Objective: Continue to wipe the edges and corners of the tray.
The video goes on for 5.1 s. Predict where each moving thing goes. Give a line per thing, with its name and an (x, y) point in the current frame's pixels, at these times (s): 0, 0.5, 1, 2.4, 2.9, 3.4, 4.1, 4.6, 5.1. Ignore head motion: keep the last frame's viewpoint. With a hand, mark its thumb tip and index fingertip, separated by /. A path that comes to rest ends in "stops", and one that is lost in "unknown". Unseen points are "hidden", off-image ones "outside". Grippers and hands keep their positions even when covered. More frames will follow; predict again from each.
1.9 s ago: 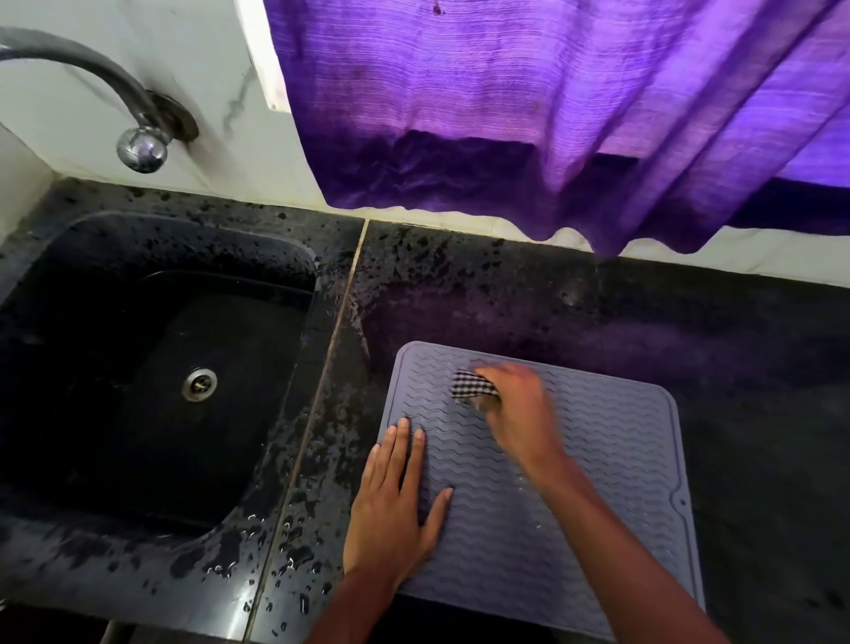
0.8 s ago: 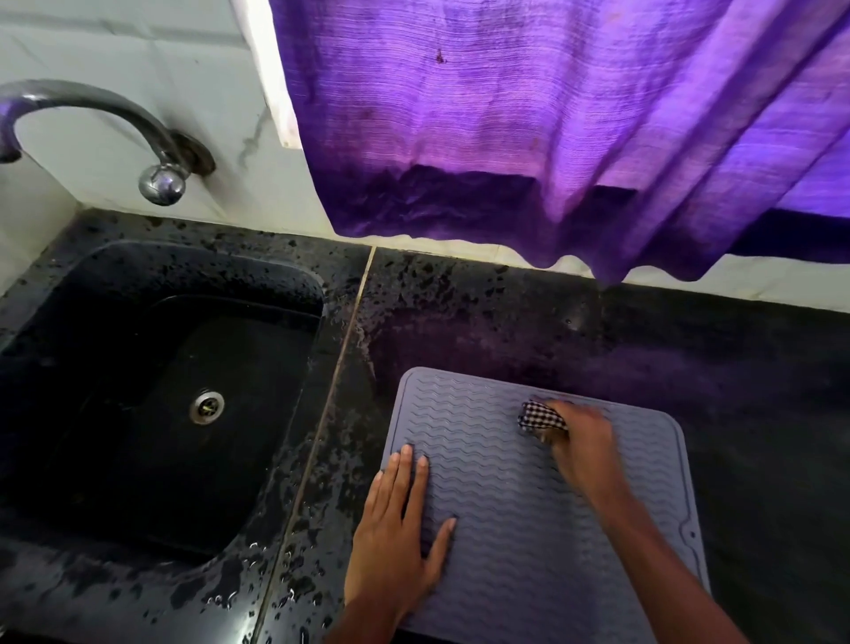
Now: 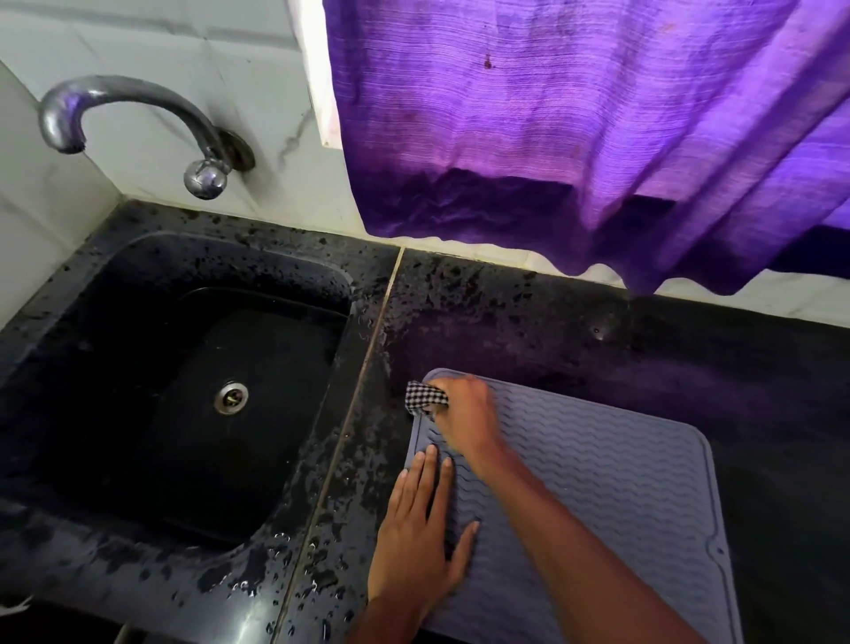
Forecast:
black-and-white checkered cloth: (426, 397) (457, 441) (583, 478) (686, 508) (559, 488) (712, 514) (622, 502) (692, 509) (581, 496)
left hand: (473, 519)/(441, 459) (447, 493)/(433, 451) (448, 492)/(430, 448) (457, 493)/(436, 446) (463, 498)/(443, 448) stops
right hand: (434, 406)/(425, 400) (471, 458)/(455, 427) (601, 509)/(580, 465) (710, 546)/(685, 500) (579, 511)/(559, 469) (732, 538)/(710, 505) (635, 539)/(619, 486) (714, 536)/(686, 501) (593, 523)/(572, 479)

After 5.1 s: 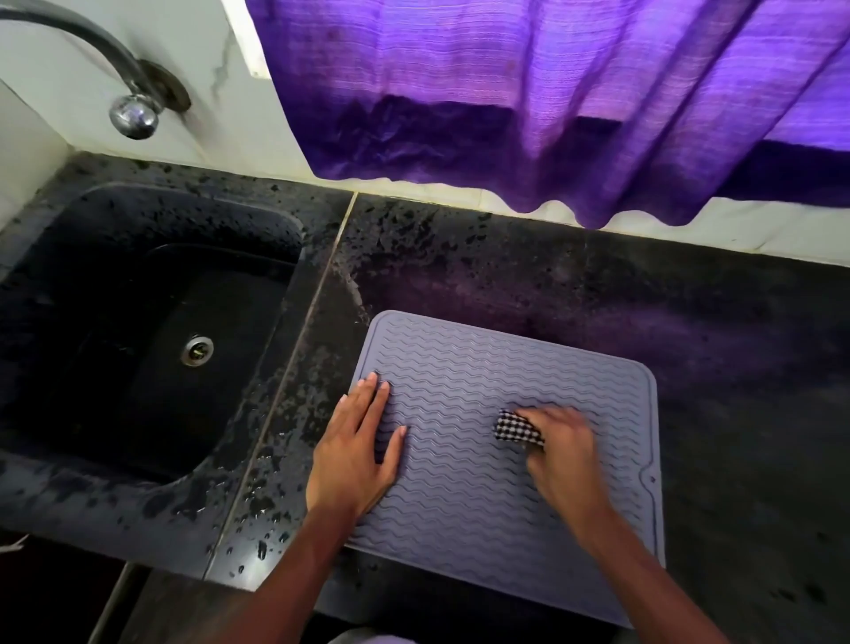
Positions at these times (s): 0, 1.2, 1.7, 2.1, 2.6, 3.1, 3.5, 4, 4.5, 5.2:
black-and-white checkered cloth: (518, 429) (431, 415) (456, 398) (425, 401) (473, 370) (396, 389) (416, 342) (431, 382) (464, 415) (373, 417)
left hand: (402, 426)/(380, 382) (426, 450)/(359, 368) (422, 450)/(350, 370) (435, 467)/(367, 370) (427, 450)/(357, 370) (420, 445)/(351, 366) (415, 437)/(346, 367) (408, 427)/(368, 377) (428, 343)/(446, 327) (437, 357)/(454, 336)
right hand: (529, 454)/(510, 413) (451, 445)/(424, 406) (469, 429)/(446, 385) (440, 427)/(421, 390) (471, 391)/(459, 363) (406, 402)/(391, 389) (398, 336)/(397, 328) (434, 400)/(423, 380) (474, 437)/(455, 404) (394, 429)/(368, 402)

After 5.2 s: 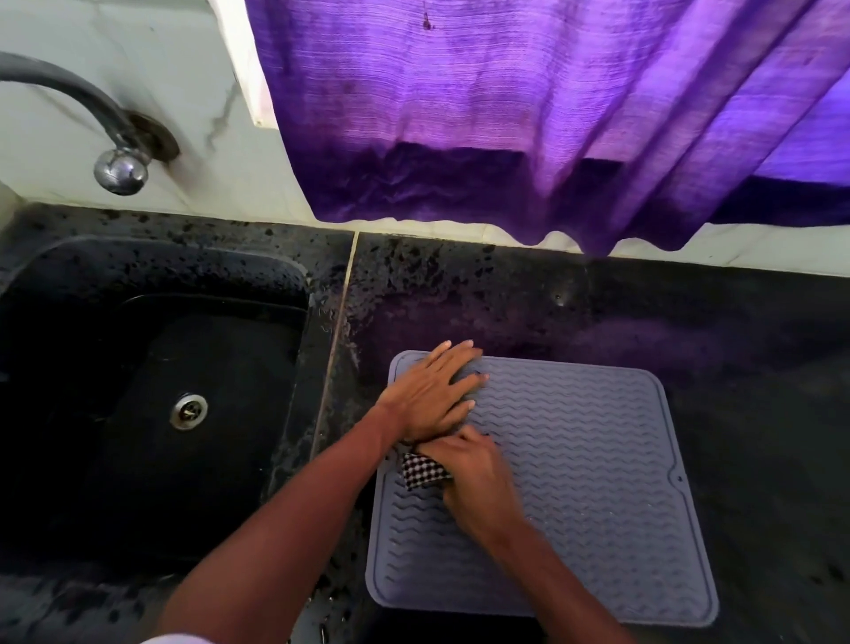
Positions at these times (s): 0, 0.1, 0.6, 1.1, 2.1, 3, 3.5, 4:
black-and-white checkered cloth: (424, 469) (463, 468) (429, 471) (415, 493) (533, 477) (651, 472) (566, 473) (654, 462)
left hand: (470, 396)/(480, 372) (472, 396)/(494, 365) (472, 392)/(495, 365) (472, 398)/(491, 368) (468, 414)/(463, 373) (476, 444)/(467, 398) stops
right hand: (447, 479)/(416, 455) (488, 496)/(455, 454) (446, 488)/(419, 453) (430, 511)/(410, 477) (554, 505)/(529, 456) (672, 514)/(646, 459) (584, 511)/(564, 461) (673, 496)/(652, 450)

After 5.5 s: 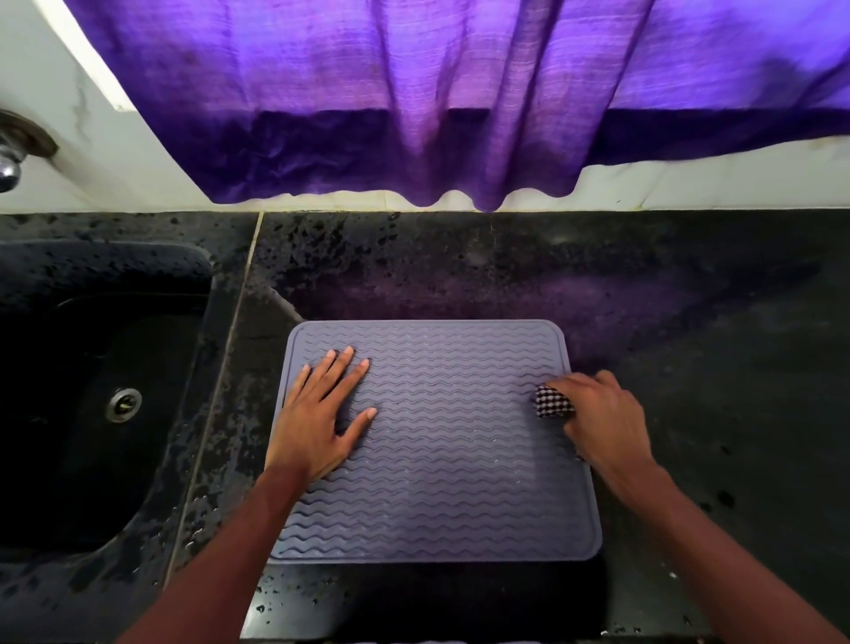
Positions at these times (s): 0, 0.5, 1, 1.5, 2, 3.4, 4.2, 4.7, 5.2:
black-and-white checkered cloth: (554, 401) (425, 403) (542, 400) (418, 386) (552, 391) (585, 459) (579, 470) (536, 465) (410, 465)
left hand: (370, 407)/(360, 358) (370, 406)/(360, 357) (371, 406)/(359, 357) (370, 406)/(358, 357) (370, 406)/(358, 357) (374, 409)/(361, 357) (376, 410)/(361, 358) (372, 431)/(350, 376) (355, 422)/(343, 380)
right hand: (574, 425)/(547, 385) (444, 414)/(423, 384) (559, 430)/(537, 385) (438, 390)/(414, 365) (583, 405)/(552, 373) (608, 479)/(578, 445) (601, 499)/(570, 460) (566, 493)/(530, 449) (431, 480)/(397, 450)

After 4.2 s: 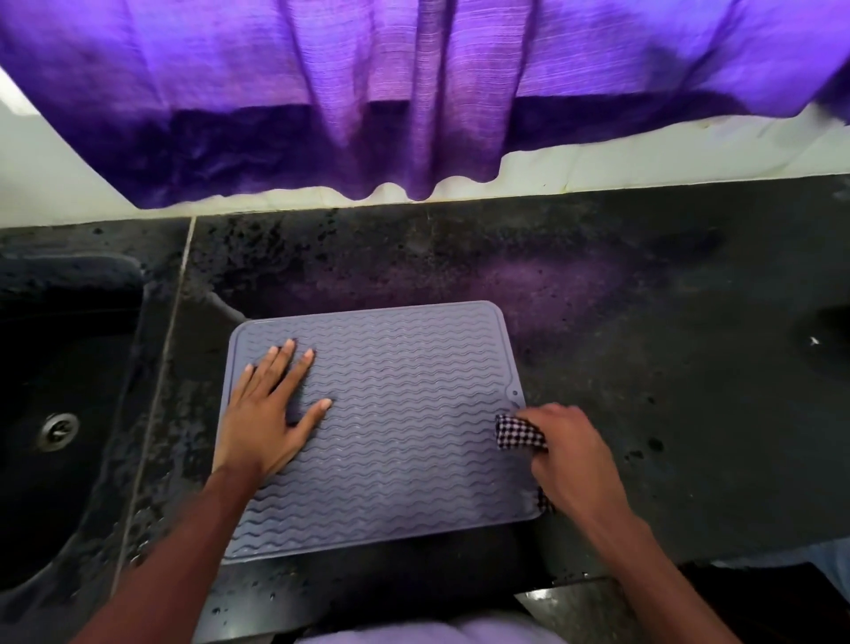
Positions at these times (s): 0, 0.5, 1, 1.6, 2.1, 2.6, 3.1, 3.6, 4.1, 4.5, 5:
black-and-white checkered cloth: (519, 433) (482, 436) (360, 450) (394, 442) (319, 450) (319, 455) (297, 458) (310, 460) (250, 474) (309, 483) (201, 502)
left hand: (322, 401)/(305, 352) (320, 422)/(294, 371) (300, 414)/(287, 376) (280, 442)/(278, 395) (273, 406)/(288, 376) (283, 402)/(305, 357) (284, 407)/(305, 359) (301, 394)/(321, 351) (304, 391)/(327, 353) stops
right hand: (541, 457)/(510, 425) (512, 458)/(475, 422) (382, 463)/(345, 437) (420, 463)/(379, 433) (342, 464)/(305, 437) (340, 471)/(305, 443) (324, 481)/(285, 445) (332, 480)/(305, 438) (277, 488)/(239, 457) (331, 494)/(296, 460) (222, 510)/(186, 482)

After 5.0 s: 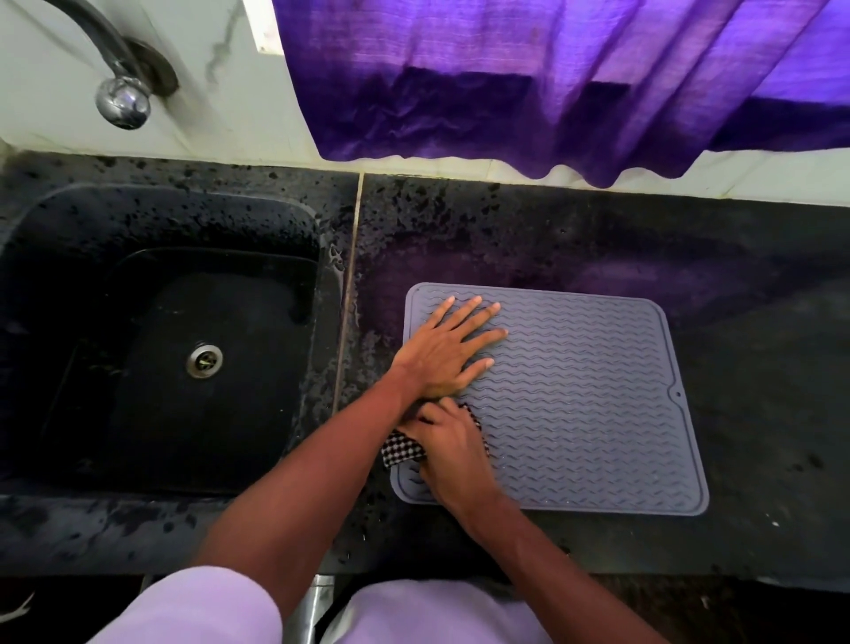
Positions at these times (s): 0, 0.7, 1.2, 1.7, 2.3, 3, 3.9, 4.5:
black-and-white checkered cloth: (404, 447) (440, 453) (492, 501) (413, 494) (531, 507) (566, 491) (574, 484) (696, 473)
left hand: (490, 357)/(502, 323) (489, 358)/(501, 323) (479, 352)/(487, 325) (477, 348)/(482, 328) (485, 403)/(483, 362) (483, 411)/(475, 366) stops
right hand: (422, 458)/(391, 427) (454, 476)/(429, 439) (519, 520)/(476, 477) (438, 499)/(404, 474) (559, 510)/(525, 490) (591, 516)/(560, 475) (607, 500)/(573, 463) (724, 518)/(698, 464)

